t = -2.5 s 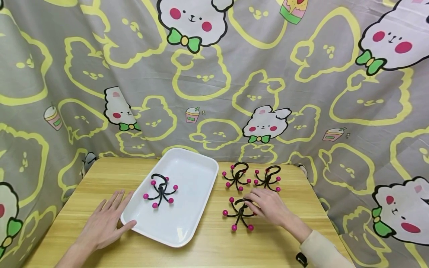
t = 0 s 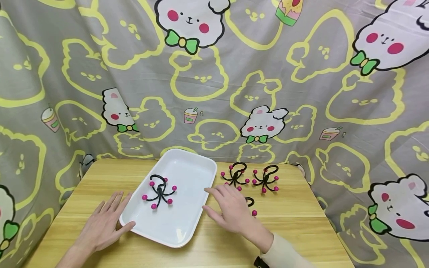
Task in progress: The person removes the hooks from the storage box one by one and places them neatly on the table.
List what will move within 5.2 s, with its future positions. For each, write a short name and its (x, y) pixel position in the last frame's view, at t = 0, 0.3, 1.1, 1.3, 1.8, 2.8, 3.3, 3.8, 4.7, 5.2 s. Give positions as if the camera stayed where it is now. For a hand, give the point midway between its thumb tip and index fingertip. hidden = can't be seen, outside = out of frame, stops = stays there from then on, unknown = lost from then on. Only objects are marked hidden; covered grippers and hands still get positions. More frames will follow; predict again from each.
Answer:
black multi-prong hook with pink ball tips: (160, 192) (160, 192) (160, 192) (160, 192) (160, 192) (160, 192) (160, 191) (165, 189) (172, 185) (179, 184)
right hand: (203, 199) (189, 202) (169, 190) (165, 186) (160, 180) (157, 178) (158, 177) (162, 177) (170, 172) (178, 170)

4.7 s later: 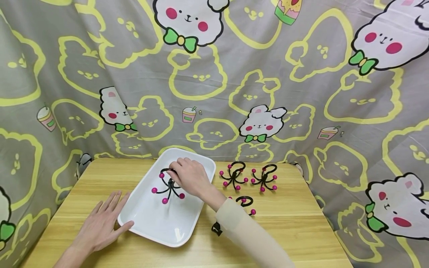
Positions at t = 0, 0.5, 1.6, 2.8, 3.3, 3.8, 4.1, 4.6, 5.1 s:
black multi-prong hook with pink ball tips: (170, 185) (178, 183) (203, 177) (234, 172) (244, 173) (256, 175) (262, 179) (270, 187) (273, 195)
right hand: (168, 171) (177, 170) (205, 163) (239, 159) (252, 160) (265, 162) (271, 166) (279, 176) (283, 186)

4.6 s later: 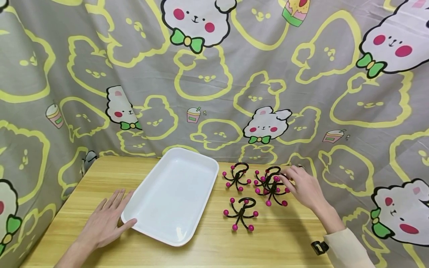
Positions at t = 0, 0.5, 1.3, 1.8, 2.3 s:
black multi-prong hook with pink ball tips: (273, 189) (277, 198) (278, 208) (277, 212) (277, 212)
right hand: (283, 178) (287, 188) (290, 199) (289, 203) (289, 204)

